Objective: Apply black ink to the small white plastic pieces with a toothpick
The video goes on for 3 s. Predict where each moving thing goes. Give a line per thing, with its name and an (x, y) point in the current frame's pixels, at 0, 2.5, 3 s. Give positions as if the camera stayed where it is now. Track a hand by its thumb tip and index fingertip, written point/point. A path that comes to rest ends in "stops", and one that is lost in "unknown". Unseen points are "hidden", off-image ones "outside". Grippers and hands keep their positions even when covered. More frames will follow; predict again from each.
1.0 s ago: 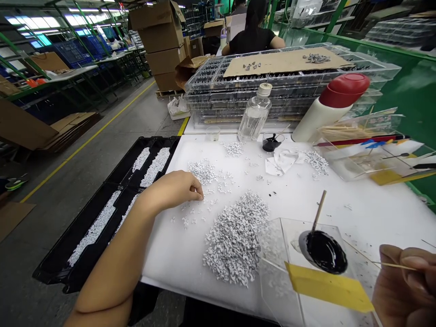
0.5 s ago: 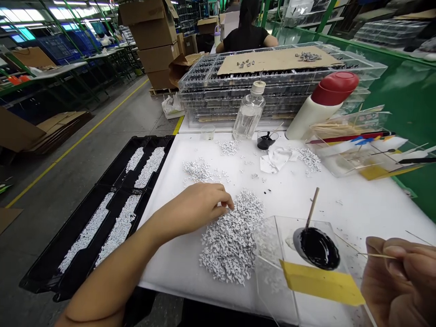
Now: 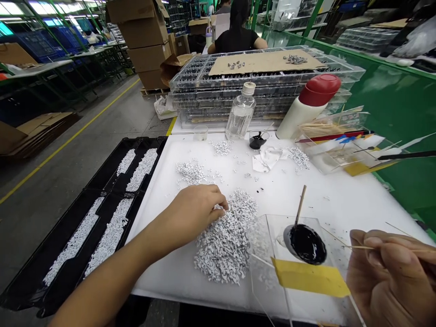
left hand: (223, 213)/(225, 215) (241, 234)/(241, 232) (231, 204)/(228, 219)

